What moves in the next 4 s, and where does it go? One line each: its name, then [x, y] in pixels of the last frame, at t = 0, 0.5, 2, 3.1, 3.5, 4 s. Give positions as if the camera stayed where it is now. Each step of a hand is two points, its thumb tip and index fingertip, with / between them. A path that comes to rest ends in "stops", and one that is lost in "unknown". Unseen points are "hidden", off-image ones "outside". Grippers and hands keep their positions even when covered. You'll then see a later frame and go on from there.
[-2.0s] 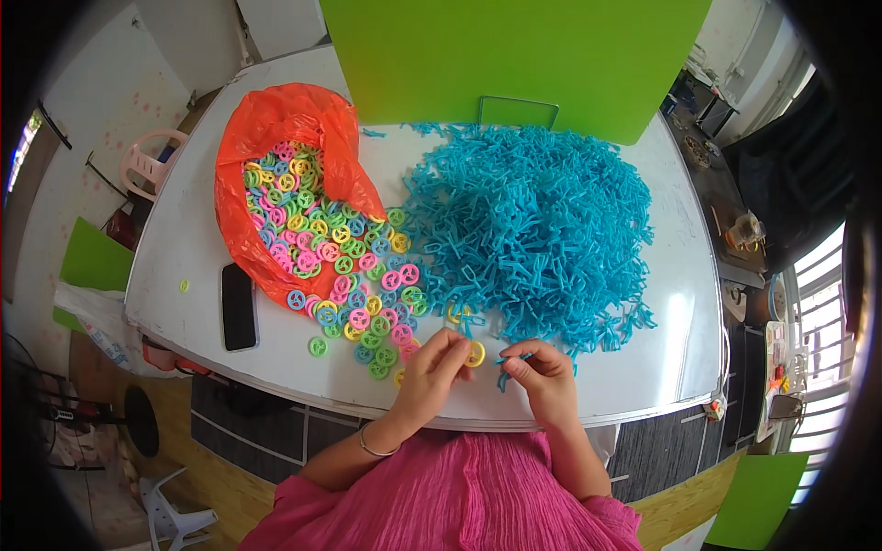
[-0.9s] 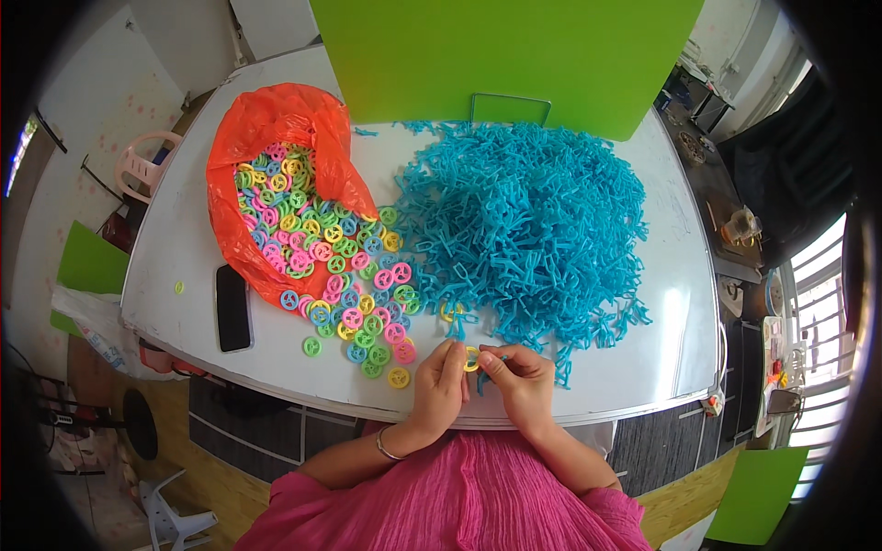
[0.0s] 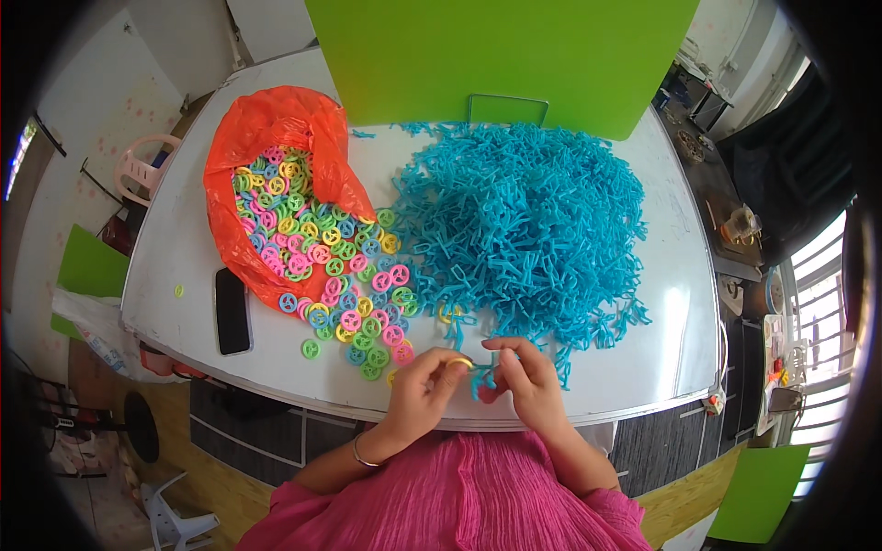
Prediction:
yellow plastic wheel: [460, 361] [471, 380] [482, 381] [472, 391] [469, 395] hidden
yellow plastic wheel: [449, 313] [449, 313] [467, 356] [462, 363] stops
left hand: [464, 369]/[465, 364] [470, 364]/[476, 374] [461, 355]/[470, 361] [450, 359]/[463, 374] [445, 357]/[458, 377] [447, 366]/[454, 381]
right hand: [492, 367]/[491, 346] [483, 395]/[482, 371] [487, 369]/[486, 353] [467, 381]/[472, 357] stops

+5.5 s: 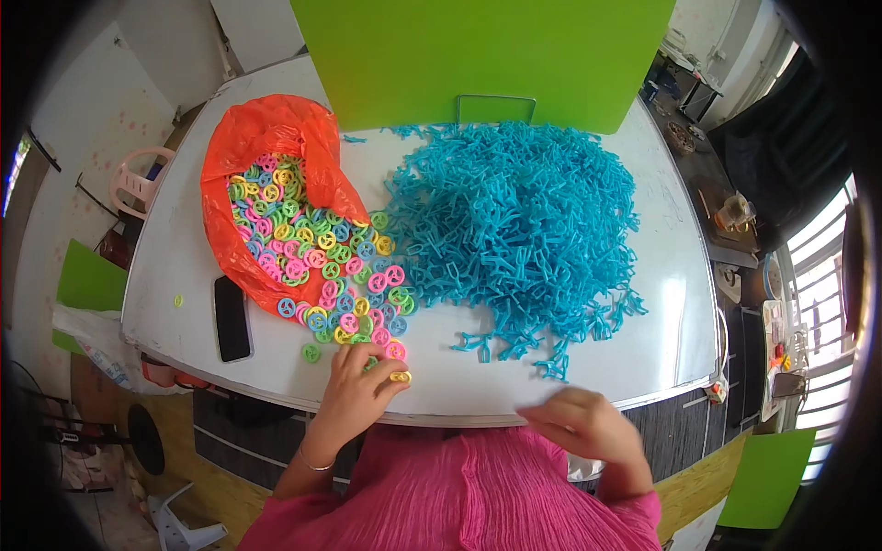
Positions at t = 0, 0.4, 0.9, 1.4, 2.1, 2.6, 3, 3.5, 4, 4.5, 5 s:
yellow plastic wheel: [400, 376] [421, 345] [463, 330] [468, 337] [462, 347] [446, 331] [485, 384] [492, 400] [483, 371] [476, 364] hidden
blue toy bike frame: [475, 343] [480, 340] [485, 335] [483, 349] [476, 360] [459, 359] [507, 372] [503, 377] [492, 346] [484, 353] [480, 358]
yellow plastic wheel: [361, 306] [361, 306] [361, 306] [361, 306] [361, 306] [361, 306] [361, 306] [365, 309] [461, 337] [462, 342] [466, 345]
left hand: [405, 385]/[403, 369] [424, 346]/[427, 336] [448, 327]/[454, 333] [457, 329]/[453, 346] [454, 344]/[452, 348] [433, 317]/[446, 334] [440, 349]/[439, 358] [355, 317]/[351, 303] [446, 330]/[451, 343] [447, 328]/[459, 350] [450, 331]/[465, 353]
right hand: [537, 428]/[527, 406] [477, 352]/[467, 334] [488, 340]/[487, 317] [483, 345]/[474, 331] [468, 364]/[461, 332] [497, 373]/[497, 321] [508, 375]/[497, 369] [516, 357]/[493, 365] [498, 339]/[487, 339] [482, 356]/[489, 348] [473, 363]/[483, 354]

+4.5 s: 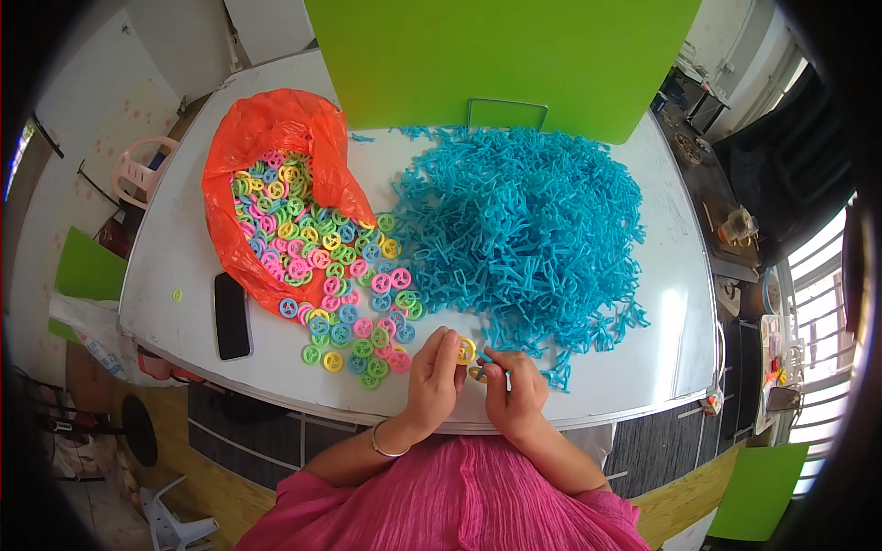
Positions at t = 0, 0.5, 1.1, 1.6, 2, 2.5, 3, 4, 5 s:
yellow plastic wheel: [466, 350] [469, 353] [472, 354] [479, 355] [483, 358] [481, 353] [482, 348] [494, 339] hidden
green plastic wheel: [405, 299] [405, 299] [405, 299] [405, 299] [405, 299] [405, 299] [405, 299] [405, 299] [383, 285]
left hand: [451, 335]/[462, 358] [454, 338]/[467, 360] [458, 334]/[459, 358] [471, 338]/[470, 359] [472, 345]/[487, 370] [467, 344]/[477, 366] [472, 350]/[477, 359] [480, 367]/[488, 340] [405, 309]/[399, 292]
right hand: [485, 364]/[493, 357] [476, 371]/[487, 362] [470, 371]/[483, 364] [483, 370]/[490, 361] [501, 358]/[500, 348] [502, 359]/[497, 353] [504, 356]/[495, 351] [502, 370]/[515, 377] [575, 467]/[562, 440]

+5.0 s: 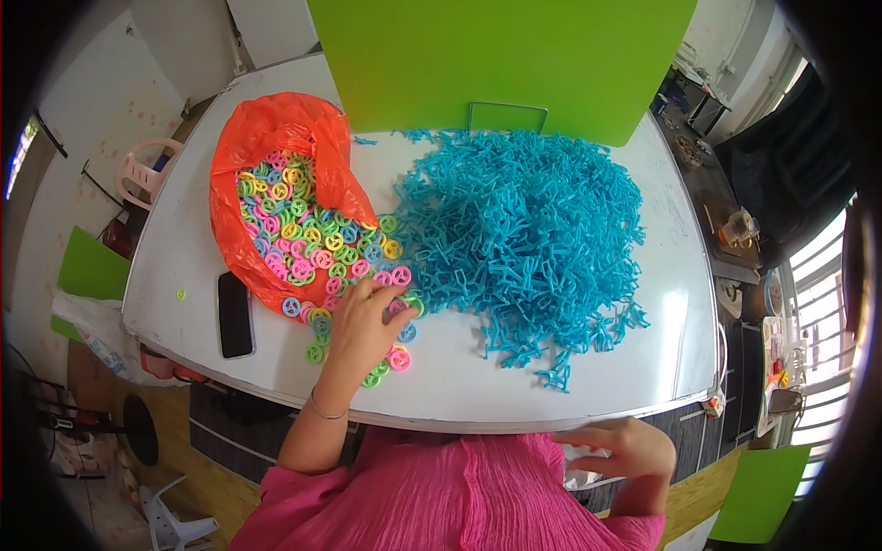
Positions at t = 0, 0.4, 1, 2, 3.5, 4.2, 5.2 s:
green plastic wheel: [384, 284] [377, 279] [450, 324] [463, 342] [468, 346] [458, 344] [486, 371]
blue toy bike frame: hidden hidden [492, 326] [468, 360] [478, 354] [473, 365] [508, 360]
left hand: [406, 309]/[400, 292] [376, 289]/[371, 282] [437, 322]/[448, 332] [453, 335]/[455, 345] [459, 347]/[461, 335] [468, 358]/[456, 326] [412, 304]/[408, 295]
right hand: [574, 466]/[561, 439] [460, 304]/[450, 284] [488, 338]/[492, 316] [463, 363]/[465, 340] [474, 361]/[481, 336] [488, 383]/[503, 325] [518, 343]/[497, 339]

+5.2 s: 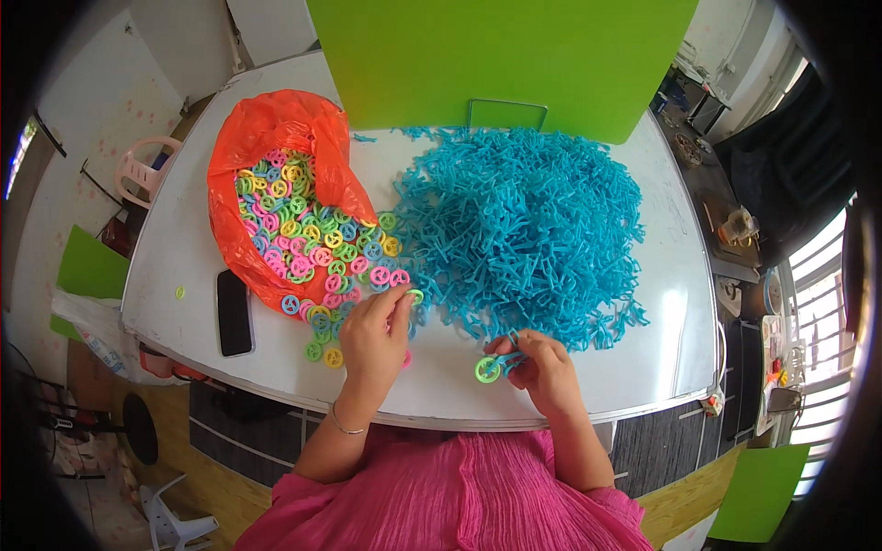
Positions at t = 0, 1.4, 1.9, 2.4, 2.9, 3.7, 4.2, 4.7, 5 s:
green plastic wheel: [487, 369] [499, 403] [471, 399] [471, 399] [523, 425] hidden hidden hidden hidden
blue toy bike frame: [509, 358] [497, 370] [482, 382] [482, 380] [536, 417] hidden hidden hidden hidden
green plastic wheel: [415, 296] [479, 356] [474, 354] [472, 351] [531, 414] hidden hidden hidden hidden
light blue plastic wheel: hidden [418, 317] [418, 317] [418, 317] [418, 317] [407, 320] [458, 329] [470, 338] [471, 342]
left hand: [412, 302]/[408, 292] [469, 356]/[474, 351] [463, 352]/[469, 344] [460, 351]/[471, 332] [392, 313]/[408, 301] [415, 324]/[407, 309] [452, 327]/[453, 332] [456, 323]/[467, 340] [462, 330]/[474, 349]
right hand: [519, 341]/[498, 337] [500, 353]/[479, 332] [483, 362]/[482, 324] [482, 363]/[479, 329] [542, 430]/[536, 405] [465, 339]/[463, 315] [498, 331]/[488, 337] [497, 340]/[491, 328] [491, 339]/[488, 336]

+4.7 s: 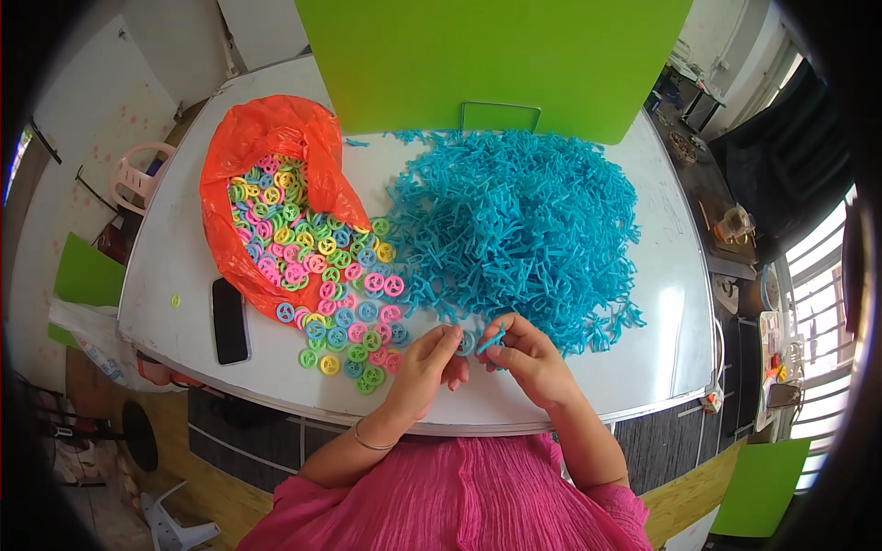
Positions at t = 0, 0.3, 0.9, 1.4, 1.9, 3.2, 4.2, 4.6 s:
light blue plastic wheel: [466, 343] [467, 347] [471, 354] [468, 354] [464, 356] [496, 382] [476, 370] hidden
blue toy bike frame: [491, 340] [489, 337] [489, 338] [487, 342] [486, 347] [525, 372] [491, 349] [486, 353]
light blue plastic wheel: [367, 311] [367, 311] [367, 311] [367, 311] [367, 311] [367, 311] [471, 340] [472, 347]
left hand: [452, 329]/[463, 345] [458, 335]/[470, 353] [457, 336]/[474, 359] [454, 341]/[467, 366] [449, 339]/[461, 366] [444, 352]/[439, 339] [455, 343]/[458, 335] [458, 349]/[460, 340]
right hand: [493, 344]/[487, 333] [487, 344]/[484, 340] [484, 348]/[480, 342] [481, 349]/[481, 344] [478, 350]/[483, 349] [508, 389]/[507, 374] [481, 357]/[486, 337] [476, 362]/[478, 335]

